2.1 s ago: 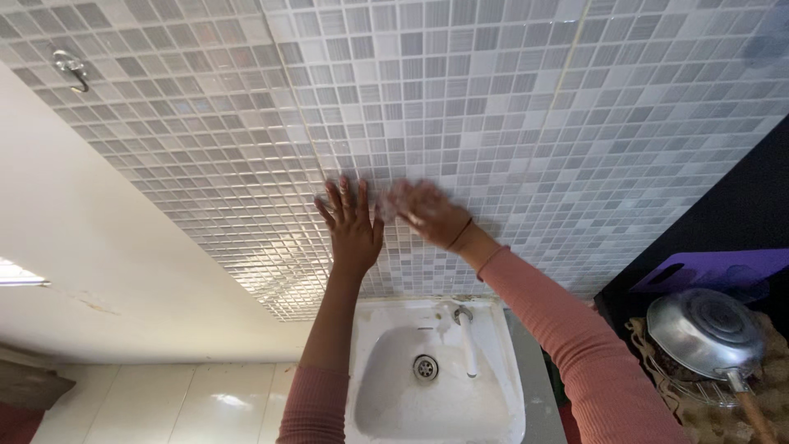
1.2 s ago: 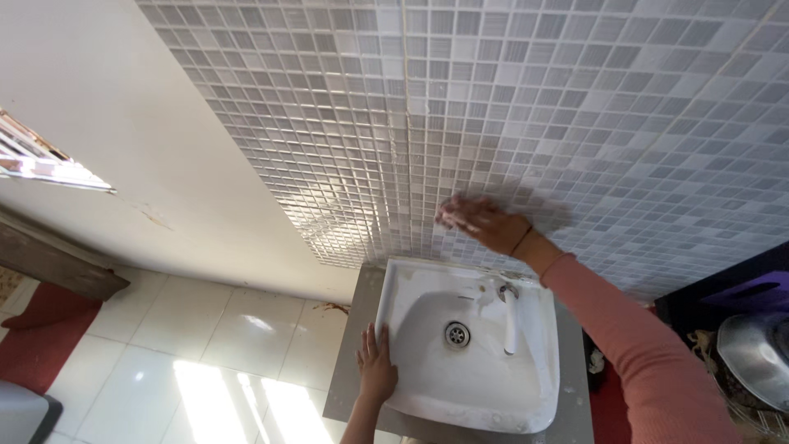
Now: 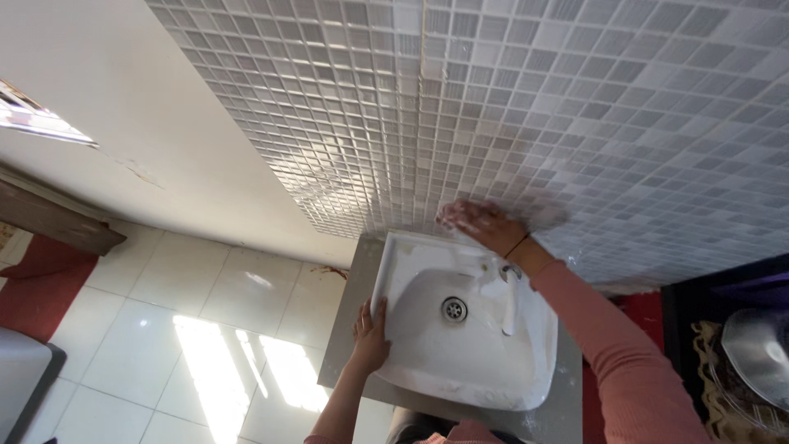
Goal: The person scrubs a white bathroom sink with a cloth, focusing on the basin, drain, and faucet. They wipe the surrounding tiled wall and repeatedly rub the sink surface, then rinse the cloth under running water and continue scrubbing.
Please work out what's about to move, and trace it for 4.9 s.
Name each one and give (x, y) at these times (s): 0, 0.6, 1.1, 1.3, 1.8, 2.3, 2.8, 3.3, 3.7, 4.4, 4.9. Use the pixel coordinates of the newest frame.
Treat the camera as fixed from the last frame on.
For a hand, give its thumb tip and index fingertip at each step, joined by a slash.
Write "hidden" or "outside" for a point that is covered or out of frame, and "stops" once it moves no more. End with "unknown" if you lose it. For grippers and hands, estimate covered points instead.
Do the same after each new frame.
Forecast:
red and white checkered cloth: (459, 216) (526, 248) (629, 248) (587, 250) (577, 251) (572, 241) (385, 207) (454, 241) (400, 240) (392, 285) (493, 356)
left hand: (387, 345)/(383, 300) (385, 345)/(382, 300) (387, 337)/(389, 292) (388, 336)/(391, 292) (385, 343)/(386, 297) (387, 338)/(386, 294) (391, 329)/(372, 296) (388, 327)/(373, 294) (388, 326)/(372, 293) (388, 321)/(365, 297) (389, 325)/(366, 299)
right hand: (473, 229)/(450, 218) (548, 260)/(523, 245) (605, 236)/(644, 233) (575, 220)/(589, 224) (553, 235)/(546, 234) (566, 234)/(571, 250) (403, 226)/(386, 212) (476, 266)/(456, 250) (392, 262)/(387, 240) (406, 302)/(393, 277) (487, 372)/(478, 349)

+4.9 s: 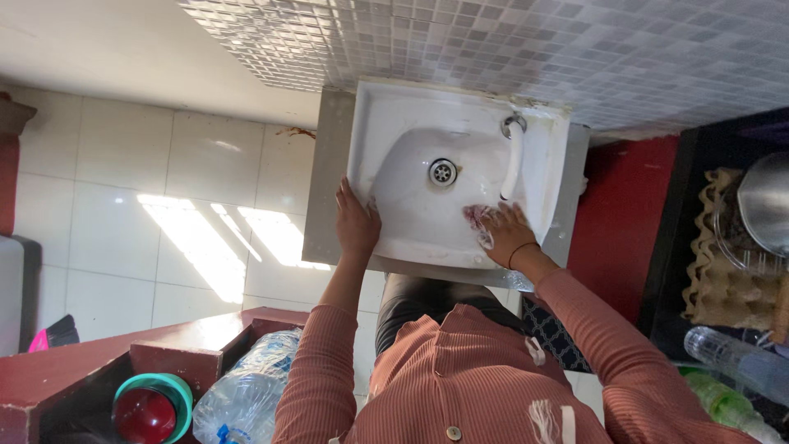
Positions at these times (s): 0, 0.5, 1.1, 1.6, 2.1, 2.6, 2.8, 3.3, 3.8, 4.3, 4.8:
red and white checkered cloth: (483, 223) (410, 218) (398, 224) (455, 214) (433, 219) (461, 234) (466, 220) (455, 219) (463, 221) (489, 211) (451, 245)
left hand: (370, 204)/(340, 178) (372, 202)/(341, 179) (377, 201)/(346, 178) (378, 200)/(346, 178) (420, 241)/(425, 222) (441, 236)/(448, 220) (451, 222)/(459, 217) (448, 240)/(453, 233) (401, 213)/(409, 207) (436, 220)/(444, 211) (404, 271)/(412, 271)
right hand: (477, 239)/(467, 218) (420, 229)/(417, 211) (408, 244)/(396, 228) (451, 240)/(458, 224) (439, 249)/(444, 234) (474, 216)/(466, 214) (475, 221)/(475, 204) (465, 228)/(473, 217) (525, 226)/(525, 214) (521, 241)/(524, 224) (451, 247)/(460, 226)

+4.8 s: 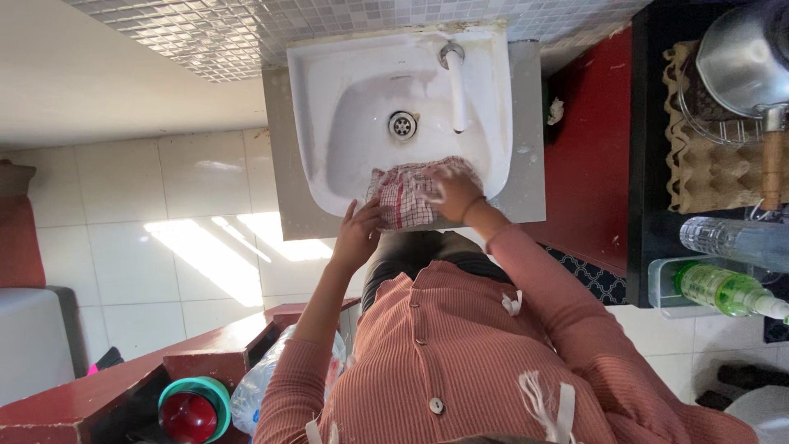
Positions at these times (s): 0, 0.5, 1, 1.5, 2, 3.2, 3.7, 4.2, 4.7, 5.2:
red and white checkered cloth: (417, 192) (402, 193) (406, 183) (465, 165) (474, 63) (435, 151) (448, 148) (452, 159) stops
left hand: (375, 230)/(384, 228) (339, 198)/(331, 179) (352, 195)/(336, 174) (345, 190)/(325, 172) (341, 194)/(335, 171) (425, 175)/(421, 152) (428, 178)/(436, 164) (434, 179)/(437, 172) stops
right hand: (418, 195)/(424, 172) (403, 205)/(399, 192) (394, 205)/(396, 192) (467, 187)/(467, 167) (461, 106)/(477, 53) (534, 180)/(538, 164) (493, 175)/(490, 173) (416, 173)/(416, 168) stops

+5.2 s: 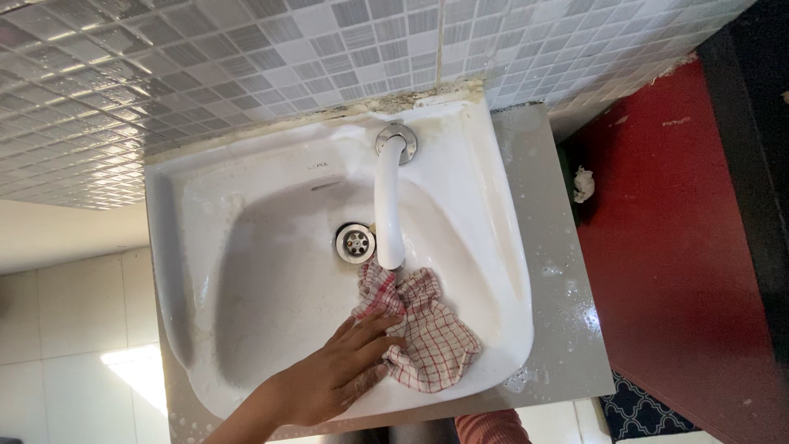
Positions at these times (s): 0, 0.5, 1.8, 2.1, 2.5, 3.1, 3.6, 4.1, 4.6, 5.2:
red and white checkered cloth: (419, 324) (419, 331) (395, 329) (387, 302) (352, 271) (399, 297) (433, 300) (360, 269) (398, 300) (409, 285)
left hand: (385, 365)/(401, 338) (383, 371)/(403, 344) (362, 367)/(378, 343) (364, 342)/(366, 318) (328, 283)/(327, 266) (398, 285)/(391, 259) (417, 279)/(408, 280) (327, 259)/(330, 267) (390, 280)/(398, 266) (411, 262)/(411, 268)
right hand: (404, 290)/(405, 280) (410, 292)/(410, 282) (431, 298)/(430, 287) (512, 327)/(511, 312) (520, 328)/(519, 311) (408, 272)/(406, 257) (420, 291)/(439, 285) (394, 271)/(397, 248) (376, 308)/(383, 281) (404, 300)/(420, 255)

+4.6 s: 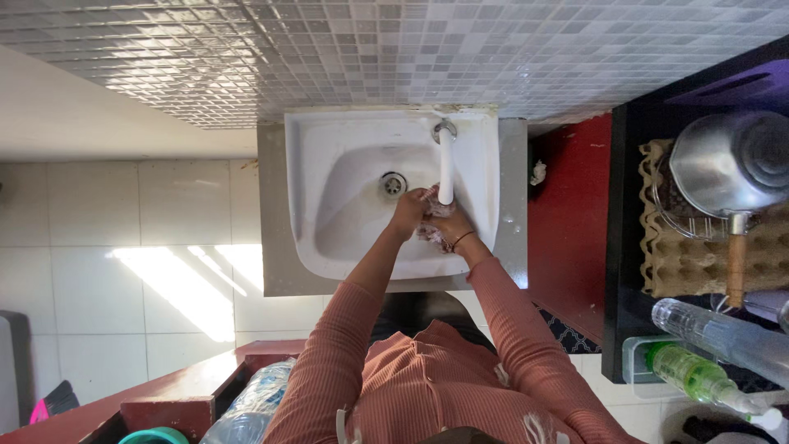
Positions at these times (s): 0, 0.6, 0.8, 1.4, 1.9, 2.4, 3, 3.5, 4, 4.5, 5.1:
red and white checkered cloth: (434, 218) (439, 213) (443, 212) (438, 212) (433, 215) (389, 215) (358, 223) (438, 212) (436, 213) (377, 240) (342, 215)
left hand: (429, 205)/(435, 198) (443, 198)/(441, 202) (447, 188)/(436, 188) (419, 186)/(426, 172) (414, 239)/(419, 228) (412, 257)/(412, 253) (360, 254)/(354, 240) (357, 251)/(353, 242) (357, 253)/(352, 249) (352, 254)/(349, 241) (355, 252)/(350, 242)
right hand: (423, 218)/(427, 204) (435, 220)/(452, 192) (433, 216)/(459, 197) (439, 222)/(448, 204) (444, 207)/(453, 195) (404, 234)/(395, 222) (362, 249)/(353, 226) (429, 222)/(436, 214) (437, 206)/(438, 209) (396, 264)/(377, 248) (355, 241)/(344, 226)

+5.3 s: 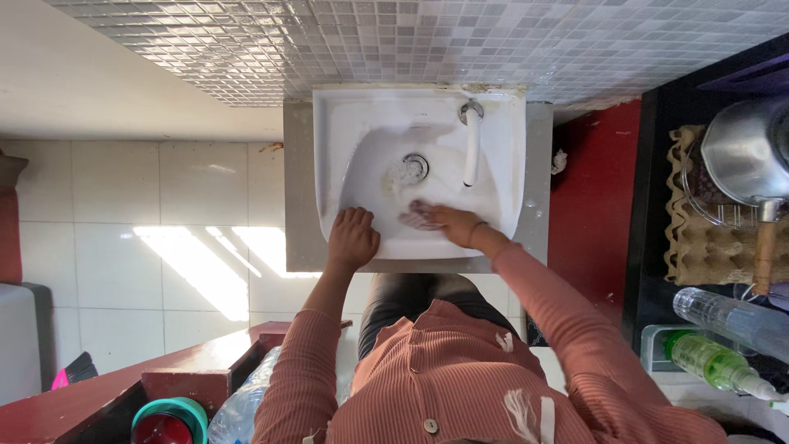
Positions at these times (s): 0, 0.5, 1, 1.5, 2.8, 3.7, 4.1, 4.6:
red and white checkered cloth: (418, 216) (440, 152) (391, 208) (385, 148) (421, 192) (367, 195) (461, 217) (392, 211)
left hand: (372, 229)/(369, 218) (373, 231)/(370, 226) (377, 231)/(371, 207) (370, 226)/(360, 202) (370, 231)/(365, 216) stops
right hand: (445, 227)/(429, 220) (460, 167)/(445, 148) (394, 236)/(388, 222) (369, 145)/(384, 131) (434, 214)/(429, 191) (370, 232)/(361, 214) (457, 223)/(471, 223) (404, 233)/(394, 218)

